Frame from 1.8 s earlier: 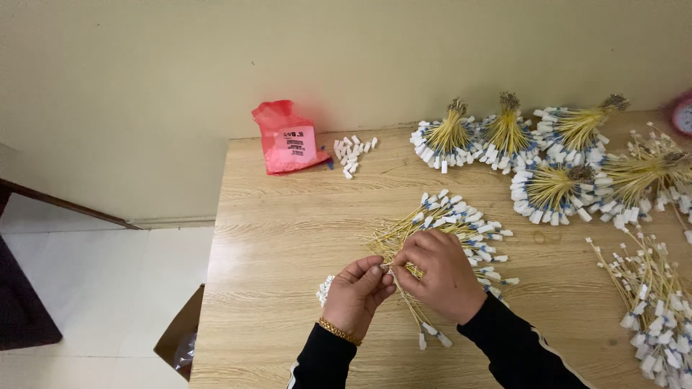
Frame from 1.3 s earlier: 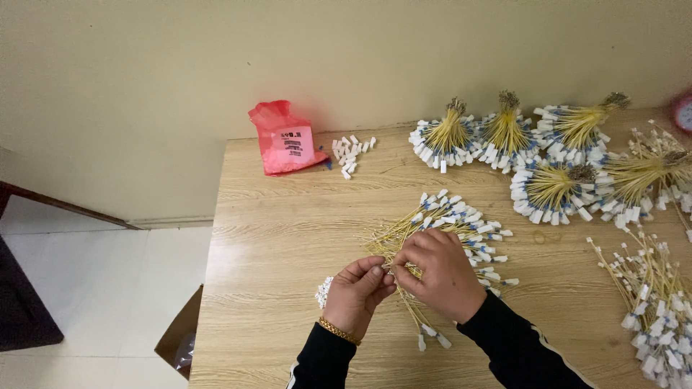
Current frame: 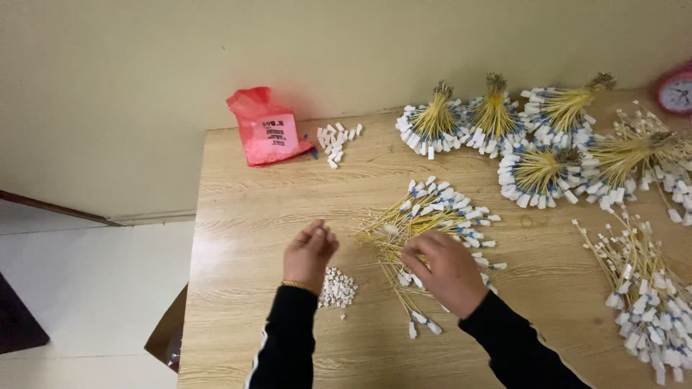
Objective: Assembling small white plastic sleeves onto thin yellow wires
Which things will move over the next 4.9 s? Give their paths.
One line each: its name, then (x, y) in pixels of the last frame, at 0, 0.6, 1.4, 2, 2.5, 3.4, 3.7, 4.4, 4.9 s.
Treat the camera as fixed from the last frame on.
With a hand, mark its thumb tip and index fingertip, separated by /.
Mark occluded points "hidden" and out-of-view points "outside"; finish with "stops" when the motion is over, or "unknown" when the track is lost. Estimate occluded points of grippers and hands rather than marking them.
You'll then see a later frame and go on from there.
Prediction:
yellow wire with white connector: (362, 229) (323, 209) stops
yellow wire with white connector: hidden (411, 300) (405, 266) (380, 266) (378, 264) (380, 265) (379, 264) (381, 284) (388, 285)
left hand: (321, 230)/(322, 222) (318, 242)/(314, 227) (394, 271)/(396, 267) (378, 272)/(377, 266) (373, 335)/(340, 298) (358, 278)/(348, 279) (365, 270)/(359, 264) (376, 288)/(377, 291) (363, 282)/(352, 275)
right hand: (404, 257)/(406, 254) (414, 318)/(420, 318) (414, 265)/(417, 261) (383, 267)/(382, 268) (387, 278)/(392, 283) (386, 265)/(390, 272) (386, 269)/(392, 275) (384, 284)/(390, 289) (390, 289)/(395, 293)

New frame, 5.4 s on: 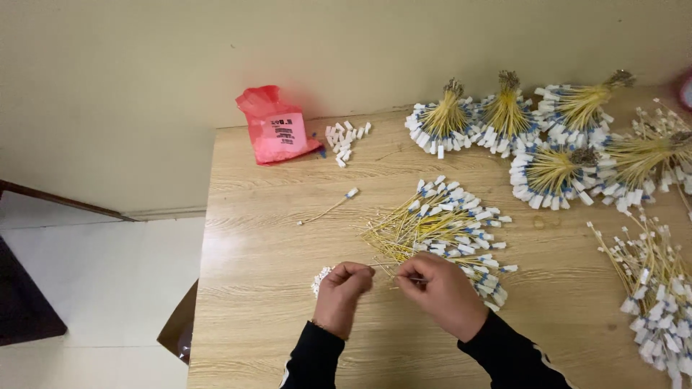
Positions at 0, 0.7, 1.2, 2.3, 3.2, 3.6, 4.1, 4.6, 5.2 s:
yellow wire with white connector: (391, 265) (388, 275) (385, 275) (379, 259) (378, 265) (381, 265) (382, 263) (364, 228) (332, 201)
small white plastic sleeve: hidden (375, 273) (372, 273) (368, 258) (366, 257) (369, 260) (374, 260) (345, 244) (316, 228)
left hand: (369, 278)/(370, 276) (369, 277)/(371, 270) (368, 277)/(371, 269) (365, 261)/(366, 258) (362, 258)/(364, 252) (365, 262)/(367, 255) (371, 263)/(372, 257) (331, 224)/(328, 226) (335, 230)/(324, 220)
right hand: (401, 279)/(401, 283) (392, 272)/(392, 275) (385, 272)/(388, 273) (373, 265)/(371, 257) (378, 269)/(378, 262) (384, 264)/(386, 262) (383, 262)/(388, 265) (397, 262)/(399, 259) (423, 302)/(433, 305)

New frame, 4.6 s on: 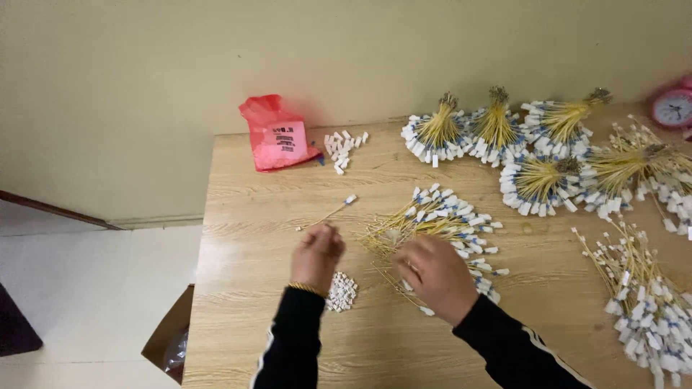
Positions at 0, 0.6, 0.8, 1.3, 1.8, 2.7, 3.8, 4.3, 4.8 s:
yellow wire with white connector: (362, 232) (331, 206) stops
yellow wire with white connector: hidden (401, 292) (413, 275) (426, 257) (396, 275) (401, 270) (385, 267) stops
small white plastic sleeve: (346, 247) (316, 233) (307, 228) stops
left hand: (329, 228)/(327, 231) (333, 235)/(323, 225) (412, 276)/(409, 260) (384, 265)/(388, 263) (391, 282)/(390, 286) (350, 283)/(340, 276) (365, 264)/(367, 255) (364, 265)/(372, 263) (363, 264)/(370, 262)
right hand: (396, 265)/(399, 262) (419, 306)/(429, 309) (424, 282)/(423, 278) (464, 258)/(459, 254) (397, 276)/(399, 281) (404, 275)/(411, 281) (386, 271)/(388, 274) (388, 268)/(387, 269) (382, 264)/(383, 266)

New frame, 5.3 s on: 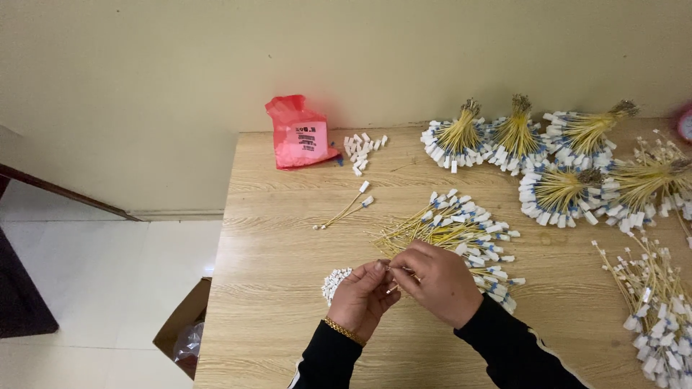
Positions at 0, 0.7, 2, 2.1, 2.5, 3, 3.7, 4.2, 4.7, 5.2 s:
yellow wire with white connector: (394, 276) (399, 263) (397, 259) (391, 241) (342, 201) stops
yellow wire with white connector: hidden hidden hidden hidden (438, 311) (433, 284) (412, 273) (399, 268) stops
left hand: (381, 266)/(386, 266) (382, 261)/(385, 257) (382, 257)/(380, 260) (360, 234)/(354, 238) (322, 224)/(319, 221) (438, 275)/(434, 276) (407, 275)/(403, 282) (394, 266)/(396, 271) (374, 296)/(368, 296) (389, 277)/(389, 266)
right hand: (394, 268)/(397, 267) (404, 266)/(407, 264) (399, 268)/(403, 258) (410, 276)/(411, 255) (447, 324)/(453, 322) (437, 294)/(443, 286) (416, 276)/(416, 273) (398, 273)/(397, 278) (406, 272)/(413, 279) (404, 271)/(406, 277)

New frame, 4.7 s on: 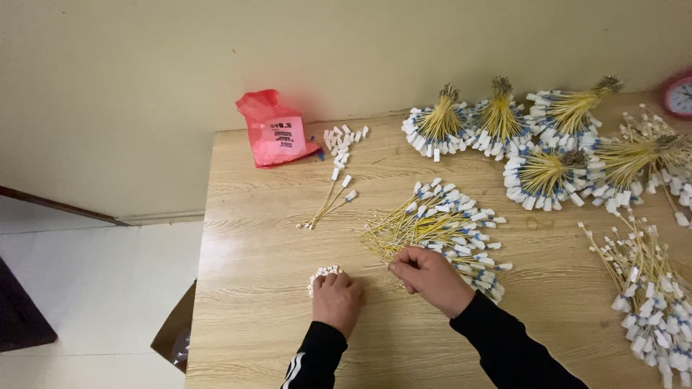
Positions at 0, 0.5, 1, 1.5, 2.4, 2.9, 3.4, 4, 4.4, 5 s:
yellow wire with white connector: (387, 266) (381, 267) (384, 270) (378, 274) (371, 277) (371, 278) (372, 276) (368, 270) (374, 265) (379, 265)
left hand: (364, 291)/(357, 292) (375, 274)/(374, 262) (379, 273)/(381, 272) (363, 266)/(365, 259) (361, 273)/(363, 265) (360, 275)/(362, 267) (366, 274)/(367, 268) (361, 261)/(362, 253) (365, 262)/(365, 254) (369, 264)/(370, 257)
right hand: (391, 267)/(398, 275) (388, 267)/(391, 272) (391, 261)/(391, 266) (383, 273)/(388, 277) (379, 275)/(380, 279) (377, 277)/(381, 279) (377, 274)/(381, 277) (370, 273)/(368, 263) (380, 261)/(383, 265) (386, 263)/(389, 265)

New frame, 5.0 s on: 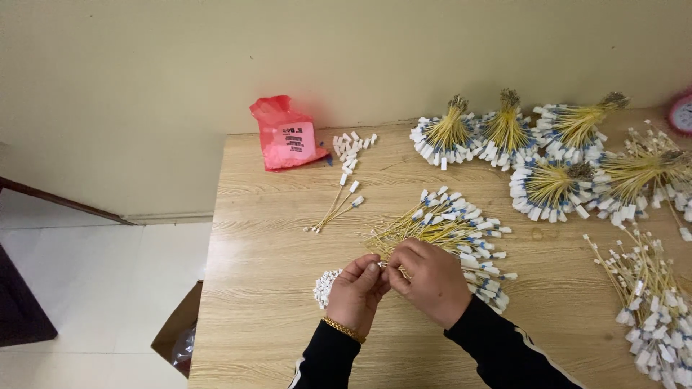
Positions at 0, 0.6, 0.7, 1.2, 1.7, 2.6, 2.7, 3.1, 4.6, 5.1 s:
yellow wire with white connector: (386, 267) (364, 228) (358, 215) (347, 211) stops
yellow wire with white connector: hidden hidden hidden hidden (403, 273) (424, 296) (422, 294) (399, 300) (391, 289) (423, 276)
loose pile of yellow wires: (443, 233) (443, 233) (443, 233) (443, 233) (443, 233) (443, 233) (443, 233) (443, 233) (443, 233) (459, 231)
left hand: (374, 267)/(376, 260) (336, 234)/(334, 226) (326, 229)/(324, 222) (353, 252)/(348, 239) (377, 286)/(376, 277) (417, 300)/(417, 303) (410, 296)/(412, 302) (386, 307)/(389, 310) (361, 300)/(358, 294) (361, 294)/(358, 293)
right hand: (393, 266)/(395, 267) (454, 283)/(454, 283) (460, 309)/(461, 313) (423, 297)/(428, 295) (409, 285)/(414, 278) (439, 298)/(435, 297) (447, 296)/(439, 293) (408, 305)/(405, 295) (402, 290)/(405, 299) (424, 280)/(428, 285)

